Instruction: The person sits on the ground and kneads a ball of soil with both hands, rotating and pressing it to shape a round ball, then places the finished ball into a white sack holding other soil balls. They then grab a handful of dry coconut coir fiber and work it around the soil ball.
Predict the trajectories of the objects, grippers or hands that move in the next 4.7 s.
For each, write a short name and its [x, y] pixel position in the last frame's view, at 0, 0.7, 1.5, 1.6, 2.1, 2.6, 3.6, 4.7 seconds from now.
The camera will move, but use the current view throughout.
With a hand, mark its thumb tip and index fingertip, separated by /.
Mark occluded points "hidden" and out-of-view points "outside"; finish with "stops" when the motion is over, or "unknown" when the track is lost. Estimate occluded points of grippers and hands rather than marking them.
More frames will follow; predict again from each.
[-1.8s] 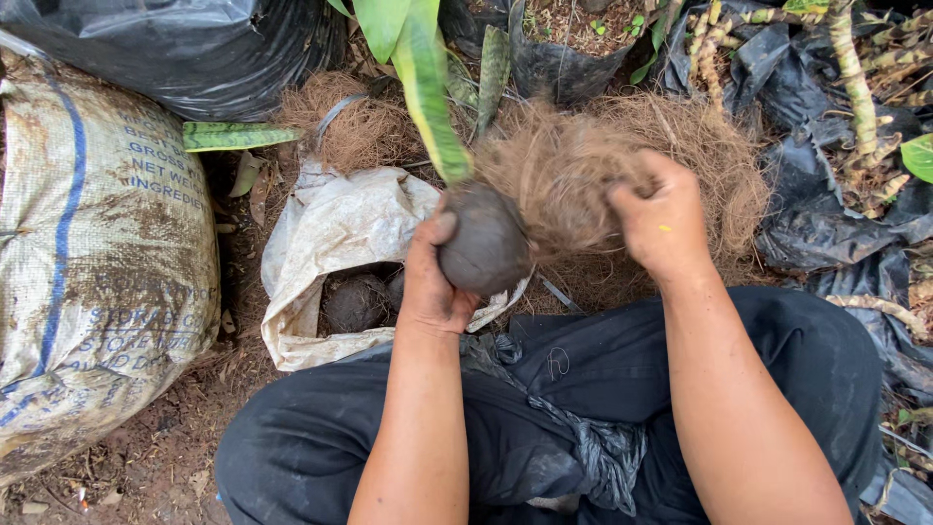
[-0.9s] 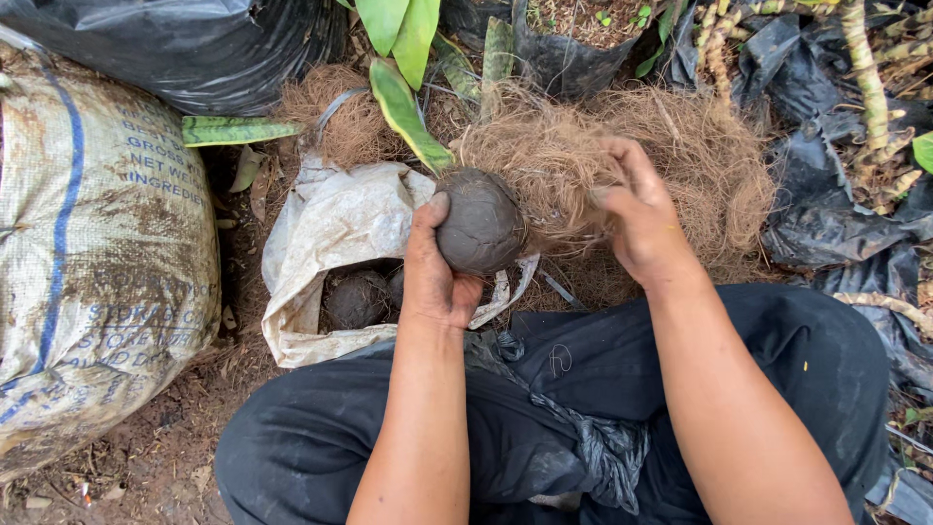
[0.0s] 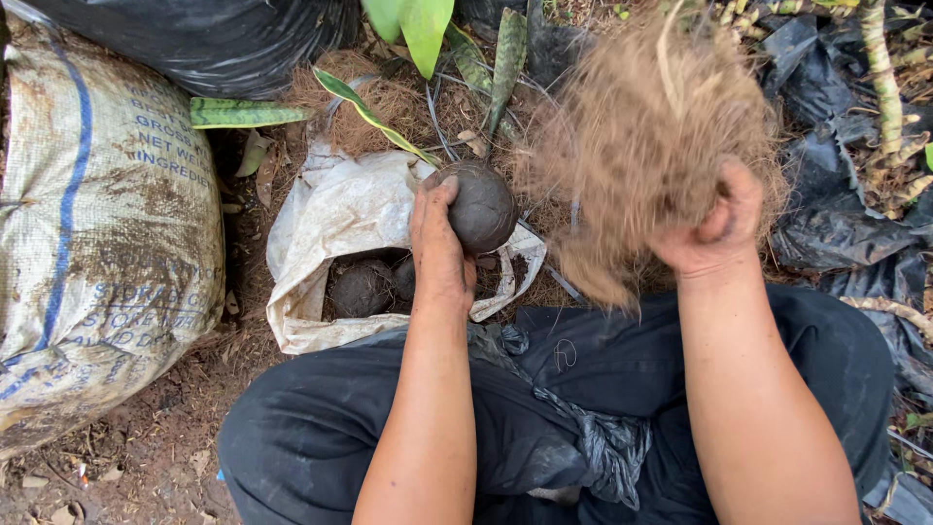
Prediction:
soil ball with snake plant leaf: [478, 209] [518, 203] [525, 228] [527, 219] [528, 226] [560, 223] [551, 203] [539, 217]
tuft of brown coconut coir: [620, 168] [547, 181] [558, 181] [560, 176] [544, 182] [557, 184] [544, 170] [538, 180]
large loose clump of coconut coir: [659, 139] [692, 182] stops
left hand: [449, 183]/[443, 168] [525, 210]/[482, 170] [442, 196]/[473, 183] [456, 194]/[477, 176] [491, 203]/[488, 197] [504, 193]/[481, 179] [513, 210]/[503, 188] [530, 216]/[498, 186]
right hand: [705, 172]/[678, 133] [555, 190]/[605, 128] [583, 219]/[539, 201] [583, 202]/[545, 192] [544, 208]/[553, 166] [610, 182]/[590, 179] [545, 213]/[594, 169] [552, 216]/[553, 197]

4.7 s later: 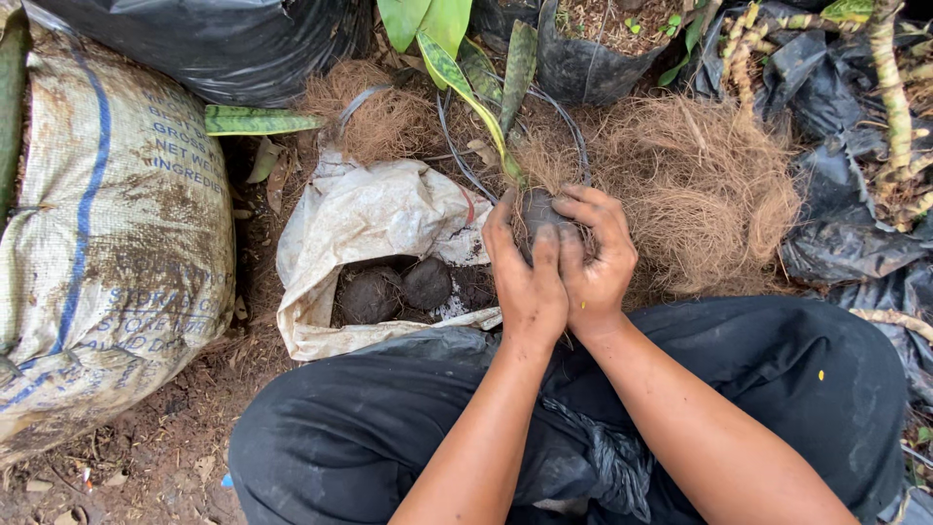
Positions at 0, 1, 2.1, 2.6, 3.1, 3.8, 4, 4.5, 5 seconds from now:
soil ball with snake plant leaf: [547, 226] [525, 241] [525, 226] [527, 245] [556, 263] [495, 242] [544, 265] [546, 253] [520, 239]
tuft of brown coconut coir: [547, 190] [530, 237] [532, 219] [534, 238] [560, 259] [498, 234] [548, 258] [550, 246] [523, 232]
large loose clump of coconut coir: [700, 193] [700, 193] [638, 179] [641, 200] [668, 188] [619, 192] [642, 195] [654, 198] [630, 202]
left hand: [539, 225]/[506, 195] [497, 200]/[492, 188] [488, 195]/[511, 186] [494, 213]/[508, 203] [521, 227]/[554, 234] [443, 211]/[491, 194] [498, 228]/[544, 226] [500, 226]/[542, 219] [469, 215]/[515, 202]
right hand: [560, 225]/[561, 206] [578, 259]/[601, 184] [657, 185]/[661, 180] [621, 226]/[626, 189] [614, 235]/[614, 207] [669, 193]/[668, 177] [645, 221]/[634, 189] [622, 256]/[609, 190] [719, 213]/[703, 163]

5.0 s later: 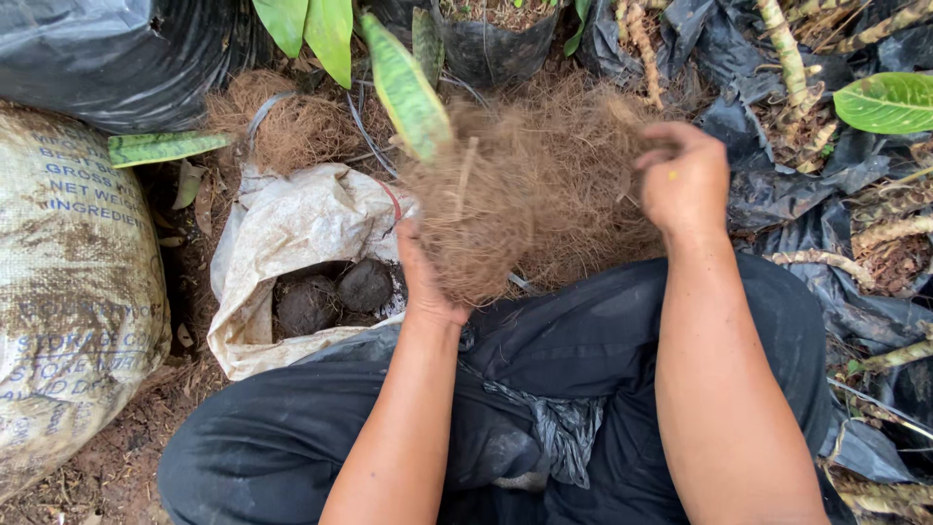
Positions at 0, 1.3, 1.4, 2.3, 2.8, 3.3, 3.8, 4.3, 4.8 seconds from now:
soil ball with snake plant leaf: [469, 227] [489, 240] [486, 241] [394, 218] [375, 217] [443, 222] [448, 221] [473, 229] [430, 207]
tuft of brown coconut coir: [472, 220] [492, 234] [489, 233] [395, 206] [376, 209] [446, 215] [449, 215] [474, 220] [436, 192]
large loose clump of coconut coir: [576, 175] [582, 169] [572, 170] [592, 167] [605, 166] [591, 172] [564, 169] [590, 171] [572, 134]
left hand: [414, 211]/[462, 191] [435, 217]/[474, 203] [432, 212]/[470, 198] [325, 228]/[358, 173] [308, 238]/[338, 181] [375, 211]/[419, 178] [380, 203]/[423, 174] [423, 203]/[452, 186] [401, 190]/[388, 177]
right hand: [660, 175]/[640, 127] [560, 171]/[548, 148] [593, 149]/[584, 134] [596, 151]/[624, 113] [571, 157]/[605, 129] [511, 192]/[508, 151] [554, 143]/[547, 115] [535, 197]/[528, 166] [611, 132]/[603, 111]

